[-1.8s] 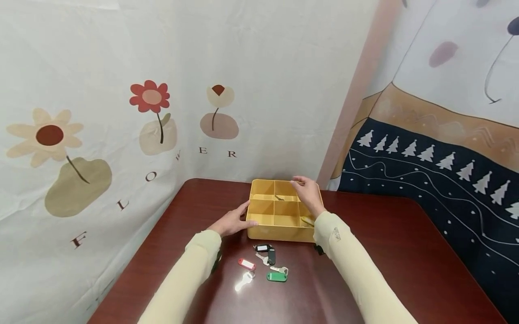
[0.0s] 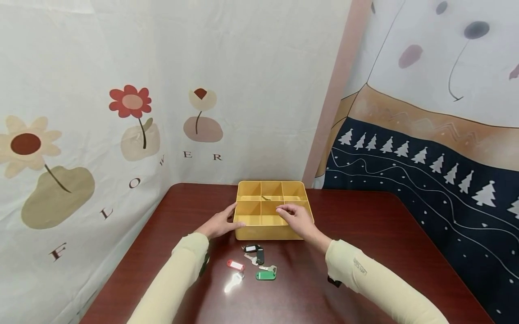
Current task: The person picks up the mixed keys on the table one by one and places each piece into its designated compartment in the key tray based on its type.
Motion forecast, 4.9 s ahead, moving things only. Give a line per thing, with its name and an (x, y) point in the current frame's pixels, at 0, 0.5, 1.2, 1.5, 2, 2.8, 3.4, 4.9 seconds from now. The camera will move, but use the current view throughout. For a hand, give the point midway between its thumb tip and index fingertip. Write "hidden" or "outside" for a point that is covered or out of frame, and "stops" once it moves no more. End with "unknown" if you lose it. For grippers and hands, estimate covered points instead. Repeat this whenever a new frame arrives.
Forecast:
key with green tag: (266, 274) (266, 274) (266, 274) (266, 274) (264, 272) (268, 269) (272, 264) (276, 217)
right hand: (270, 211) (270, 230) (269, 264) (267, 271) (264, 275) (269, 268) (269, 256) (270, 210)

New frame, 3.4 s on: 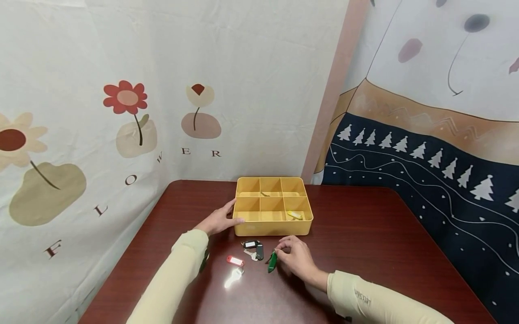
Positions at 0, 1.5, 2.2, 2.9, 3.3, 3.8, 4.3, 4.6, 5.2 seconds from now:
key with green tag: (272, 261) (276, 214) (273, 206) (268, 216) stops
right hand: (269, 253) (270, 207) (266, 200) (268, 195) (276, 194) (290, 197) (293, 205) stops

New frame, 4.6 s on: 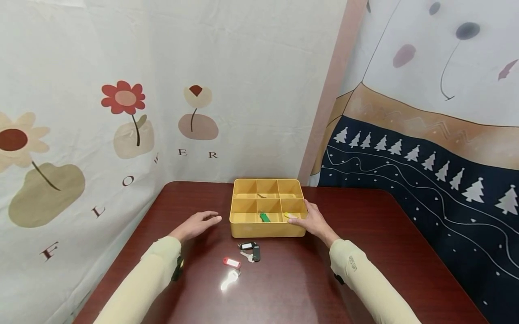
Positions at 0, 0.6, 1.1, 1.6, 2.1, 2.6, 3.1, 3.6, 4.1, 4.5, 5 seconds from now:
key with red tag: (232, 263) (232, 263) (232, 263) (232, 263) (236, 268) (237, 268) (238, 267) (238, 262) (235, 249) (239, 236) (240, 223)
left hand: (212, 217) (215, 234) (226, 248) (232, 261) (234, 266) (232, 269) (232, 267) (231, 258) (230, 245) (233, 232) (235, 215)

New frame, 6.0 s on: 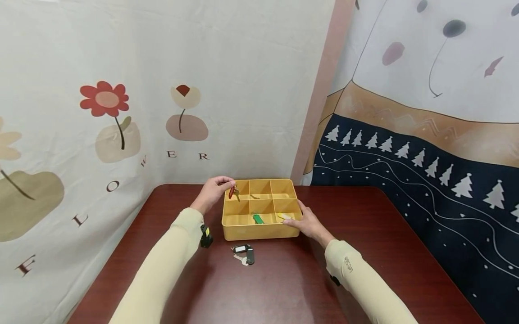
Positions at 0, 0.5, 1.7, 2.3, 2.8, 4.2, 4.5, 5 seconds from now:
left hand: (228, 183) (230, 174) (230, 172) (230, 171) (227, 176) (212, 228) (214, 239) (221, 247)

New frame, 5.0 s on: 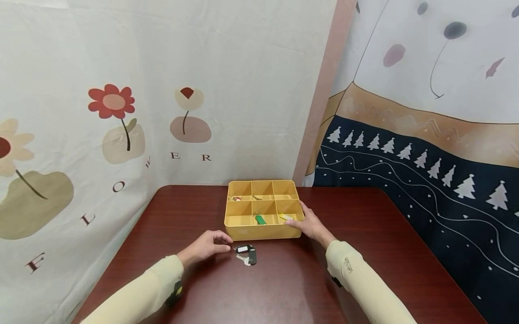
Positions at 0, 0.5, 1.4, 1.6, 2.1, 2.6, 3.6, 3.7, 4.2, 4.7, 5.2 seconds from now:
key with white-labeled black tag: (242, 249) (242, 249) (243, 248) (243, 249) (242, 249) (233, 245) (238, 209) (238, 209) (240, 211) (234, 224) (234, 224)
left hand: (223, 247) (226, 249) (227, 251) (227, 252) (229, 248) (225, 236) (229, 204) stops

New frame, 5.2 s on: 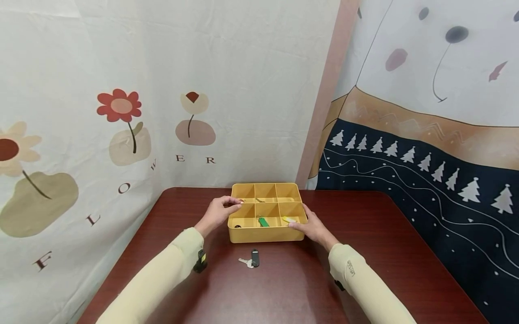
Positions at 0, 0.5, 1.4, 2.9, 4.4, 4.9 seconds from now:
silver key with dark gray tag: (254, 260) (254, 260) (254, 260) (255, 260) (254, 258) (250, 244)
left hand: (233, 206) (233, 210) (236, 229) (246, 264) (245, 253) (243, 239)

